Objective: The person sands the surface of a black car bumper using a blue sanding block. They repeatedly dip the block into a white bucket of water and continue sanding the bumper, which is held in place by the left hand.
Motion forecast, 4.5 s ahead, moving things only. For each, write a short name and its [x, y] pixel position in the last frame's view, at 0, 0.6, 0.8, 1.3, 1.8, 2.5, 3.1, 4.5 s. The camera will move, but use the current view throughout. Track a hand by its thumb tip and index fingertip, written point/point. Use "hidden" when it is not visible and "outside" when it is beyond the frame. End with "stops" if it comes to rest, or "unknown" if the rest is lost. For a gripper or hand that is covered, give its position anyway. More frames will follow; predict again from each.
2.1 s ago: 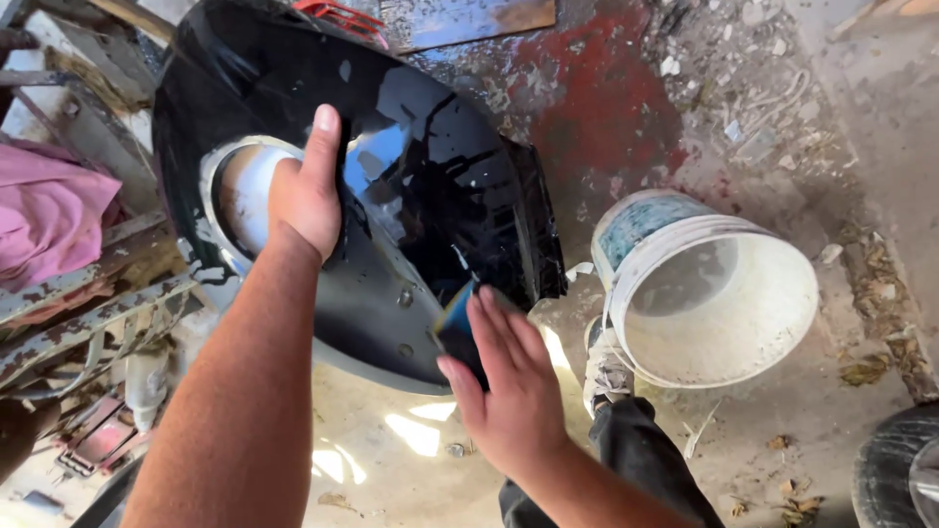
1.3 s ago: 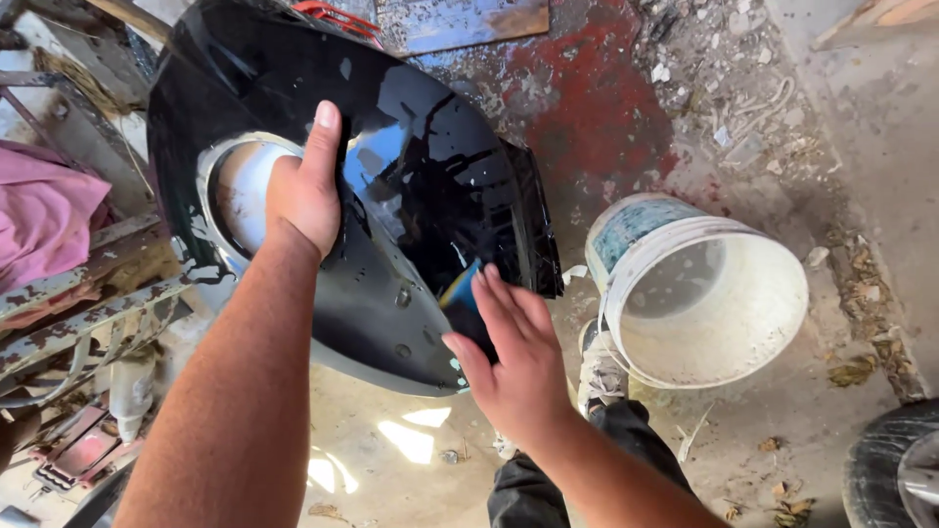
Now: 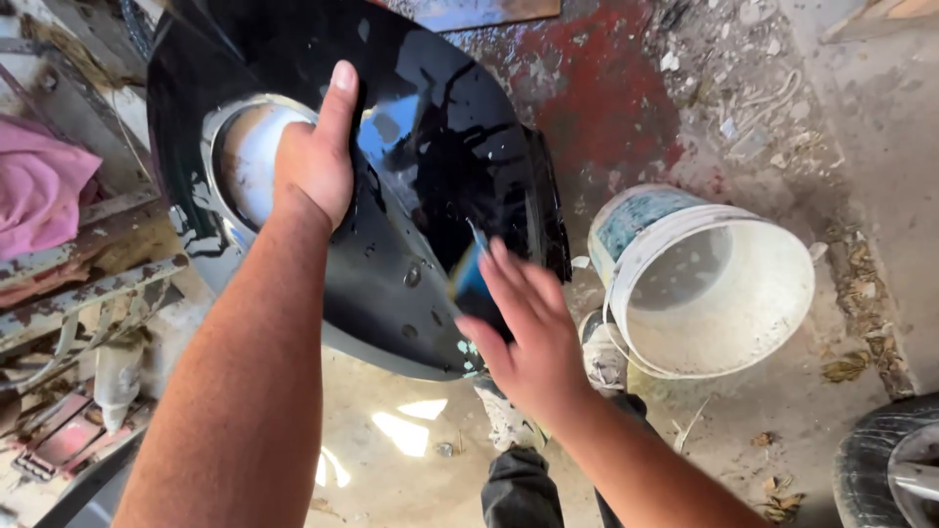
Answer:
blue sanding block with black sandpaper: [478, 282] [485, 282] [480, 267] [496, 307] [472, 263] [484, 289] [481, 276] [468, 248]
right hand: [459, 321]/[482, 258] [464, 317]/[487, 255] [457, 303]/[480, 242] [475, 342]/[495, 282] [455, 302]/[475, 240] [464, 322]/[487, 267] [464, 306]/[485, 249] [446, 282]/[471, 221]

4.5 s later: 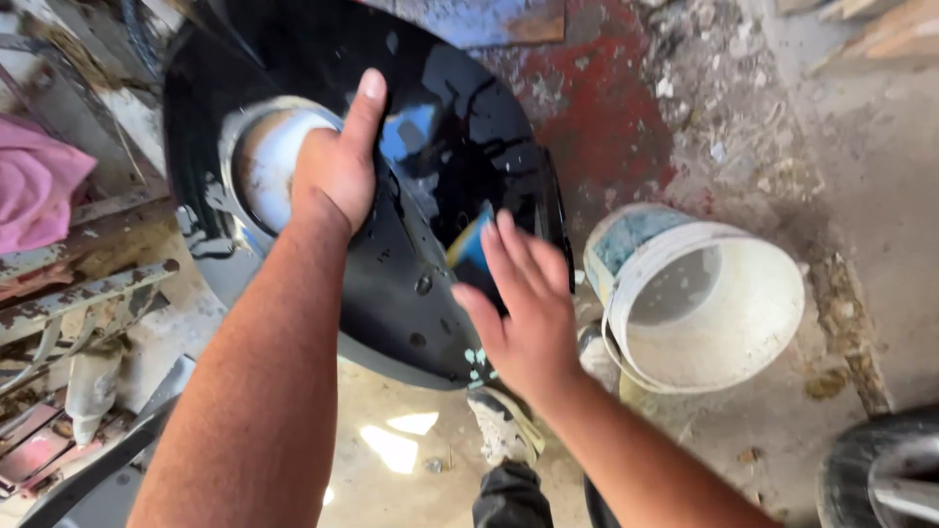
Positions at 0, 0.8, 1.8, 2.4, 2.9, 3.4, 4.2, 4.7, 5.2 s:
blue sanding block with black sandpaper: [480, 255] [490, 299] [487, 276] [496, 296] [483, 266] [472, 261] [538, 283] [517, 336] [511, 314]
left hand: [366, 84]/[371, 169] [356, 83]/[364, 170] [368, 86]/[371, 174] [368, 86]/[367, 170] [361, 86]/[370, 175] [358, 94]/[363, 177] [354, 86]/[364, 177] [351, 84]/[361, 169] [348, 82]/[358, 171]
right hand: [457, 289]/[485, 229] [470, 337]/[491, 277] [468, 308]/[492, 251] [476, 329]/[498, 271] [463, 305]/[487, 244] [450, 298]/[477, 239] [528, 318]/[516, 271] [518, 383]/[485, 246] [512, 363]/[475, 218]

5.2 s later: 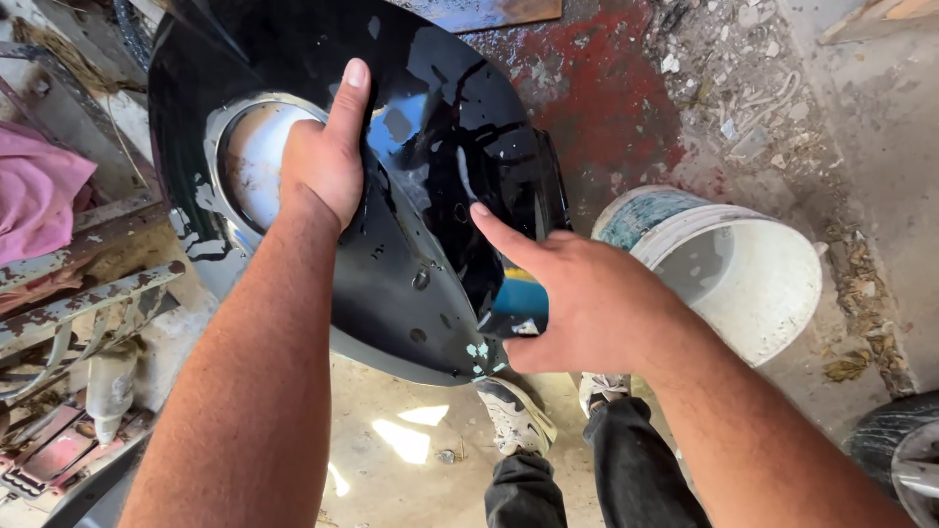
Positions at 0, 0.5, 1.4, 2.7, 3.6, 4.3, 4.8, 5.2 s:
blue sanding block with black sandpaper: [519, 305] [542, 339] [681, 274] [496, 286] [496, 288] [487, 273] [510, 315] [496, 285]
left hand: [349, 73]/[362, 164] [350, 74]/[367, 165] [345, 73]/[361, 127] [355, 76]/[364, 160] stops
right hand: [521, 355]/[481, 208] [545, 384]/[503, 258] [671, 265]/[704, 271] [474, 327]/[499, 265] [475, 332]/[500, 266] [469, 314]/[493, 250] [493, 352]/[516, 291] [479, 325]/[504, 260]

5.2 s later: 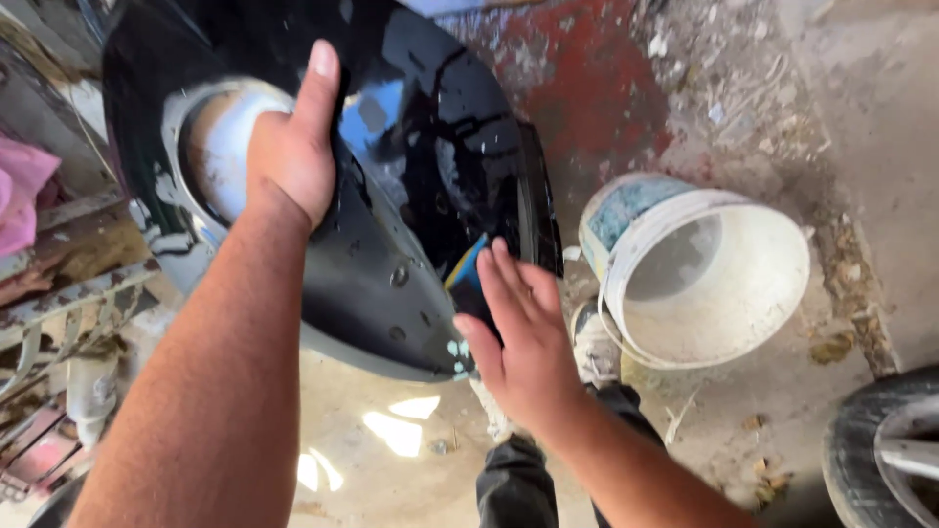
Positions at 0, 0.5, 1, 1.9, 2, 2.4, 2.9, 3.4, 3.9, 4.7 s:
blue sanding block with black sandpaper: [474, 282] [487, 323] [487, 313] [484, 313] [488, 328] [464, 279] [709, 307] [658, 278] [573, 290] [517, 257]
left hand: [319, 61]/[335, 152] [315, 60]/[334, 154] [320, 59]/[335, 150] [322, 65]/[335, 153] [320, 66]/[338, 158] [320, 72]/[332, 156] [329, 62]/[322, 128] [305, 52]/[322, 115] [321, 62]/[324, 135] [331, 62]/[337, 147]
right hand: [457, 323]/[481, 256] [472, 362]/[489, 301] [472, 350]/[487, 289] [469, 354]/[486, 291] [475, 371]/[489, 306] [447, 327]/[467, 256] [721, 294]/[707, 285] [653, 255]/[651, 253] [553, 320]/[592, 244] [500, 271]/[540, 214]

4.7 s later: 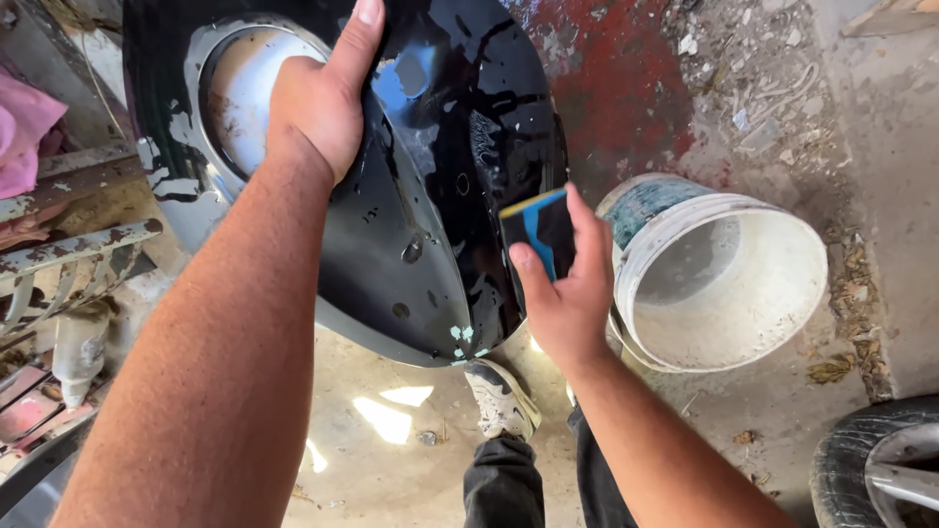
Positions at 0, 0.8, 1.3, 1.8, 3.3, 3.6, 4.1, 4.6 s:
black plastic bumper panel: [352, 136] [355, 132] [354, 129] [361, 130] [367, 122] stops
blue sanding block with black sandpaper: [538, 238] [533, 221] [536, 254] [533, 215] [509, 292] [509, 293] [509, 304] [529, 273]
right hand: [519, 252]/[567, 194] [512, 237]/[565, 181] [515, 266]/[565, 216] [519, 229]/[558, 171] [484, 325]/[506, 270] [482, 326]/[504, 274] [480, 333]/[503, 285] [495, 291]/[520, 258]

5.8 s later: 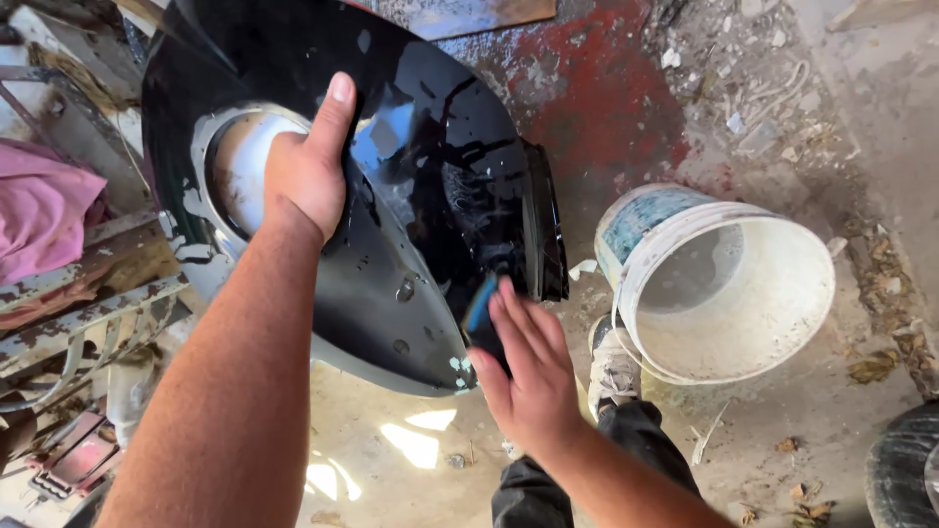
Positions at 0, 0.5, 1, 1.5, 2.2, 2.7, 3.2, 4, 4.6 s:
black plastic bumper panel: [354, 183] [356, 183] [362, 182] [387, 183] [384, 197] [388, 193] [358, 190] [389, 190] [394, 196]
blue sanding block with black sandpaper: [491, 320] [502, 339] [707, 325] [727, 325] [703, 287] [704, 279] [695, 268] [708, 275] [716, 272]
left hand: [335, 88]/[353, 170] [338, 94]/[346, 171] [325, 91]/[339, 154] [277, 94]/[305, 169] [307, 187]/[316, 198] [310, 235]/[300, 175] [291, 216]/[273, 181] [323, 195]/[323, 211] [331, 213]/[338, 224]
right hand: [469, 351]/[492, 300] [480, 373]/[505, 318] [727, 305]/[710, 282] [712, 323]/[754, 312] [678, 291]/[728, 276] [685, 275]/[725, 271] [682, 267]/[708, 259] [697, 272]/[716, 273] [704, 267]/[727, 262]

